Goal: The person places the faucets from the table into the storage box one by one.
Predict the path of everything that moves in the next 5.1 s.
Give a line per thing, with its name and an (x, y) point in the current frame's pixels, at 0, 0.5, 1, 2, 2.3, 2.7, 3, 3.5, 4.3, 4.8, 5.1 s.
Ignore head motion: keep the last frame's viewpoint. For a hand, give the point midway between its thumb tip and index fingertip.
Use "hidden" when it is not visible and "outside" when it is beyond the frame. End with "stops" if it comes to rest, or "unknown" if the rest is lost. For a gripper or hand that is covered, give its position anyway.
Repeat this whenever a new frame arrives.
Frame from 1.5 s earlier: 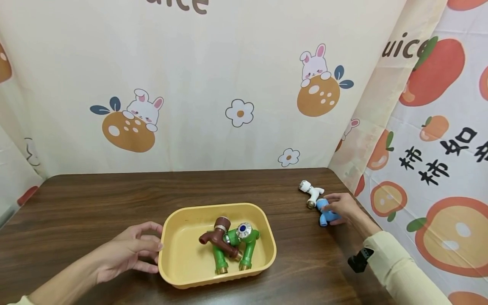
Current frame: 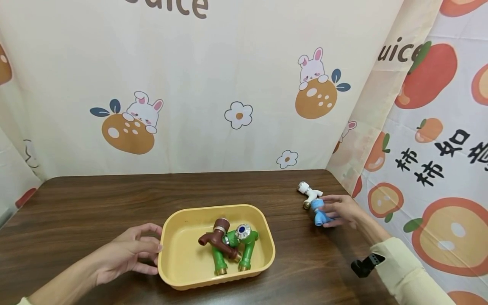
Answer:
blue plastic faucet: (319, 213) (319, 214) (317, 212) (313, 212) (312, 212) (310, 212) (309, 212) (304, 213) (298, 214) stops
right hand: (321, 205) (321, 206) (319, 205) (315, 204) (313, 204) (312, 204) (310, 204) (306, 203) (299, 205) (297, 206) (295, 206)

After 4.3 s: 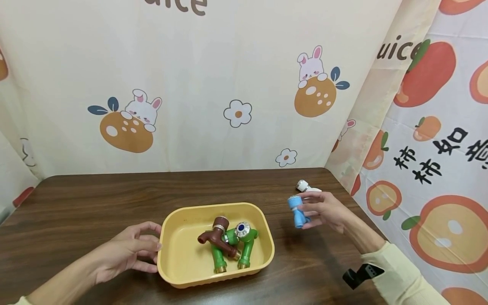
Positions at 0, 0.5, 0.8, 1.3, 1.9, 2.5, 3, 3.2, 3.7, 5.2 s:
blue plastic faucet: (297, 213) (296, 213) (294, 214) (292, 214) (288, 215) (286, 215) (285, 217) (283, 218) (280, 221) (273, 226)
right hand: (298, 203) (296, 204) (294, 204) (292, 204) (287, 206) (285, 205) (284, 207) (283, 208) (278, 211) (269, 216)

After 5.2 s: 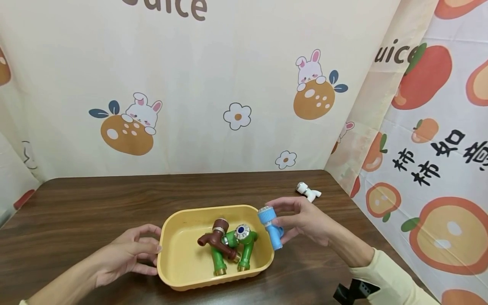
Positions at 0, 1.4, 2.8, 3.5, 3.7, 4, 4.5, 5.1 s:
blue plastic faucet: (272, 228) (264, 229) (254, 239) (253, 243) (254, 243) (255, 243) (258, 245) (259, 248)
right hand: (269, 218) (261, 218) (250, 227) (251, 235) (252, 235) (253, 237) (260, 241) (264, 248)

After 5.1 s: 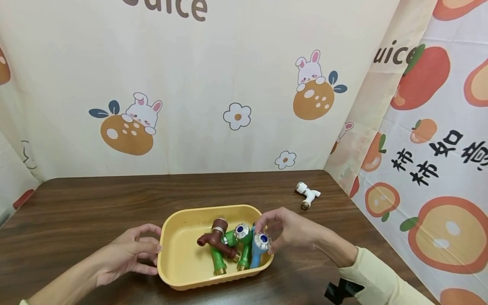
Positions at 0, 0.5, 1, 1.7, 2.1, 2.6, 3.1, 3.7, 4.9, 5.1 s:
right hand: (264, 247) (259, 239) (260, 233) (273, 219) (280, 212) (288, 206) (293, 202) (298, 199) (305, 198) (307, 198)

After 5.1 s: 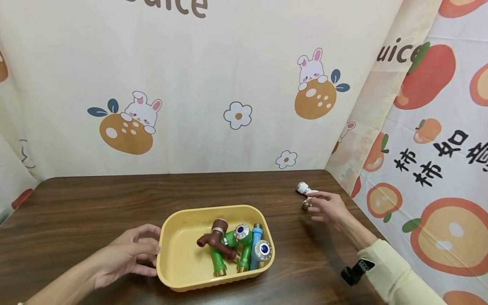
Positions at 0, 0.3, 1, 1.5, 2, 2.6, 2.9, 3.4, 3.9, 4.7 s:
right hand: (308, 198) (310, 198) (312, 196) (310, 195) (311, 192) (310, 190) (311, 190) (311, 190) (308, 188) (304, 190)

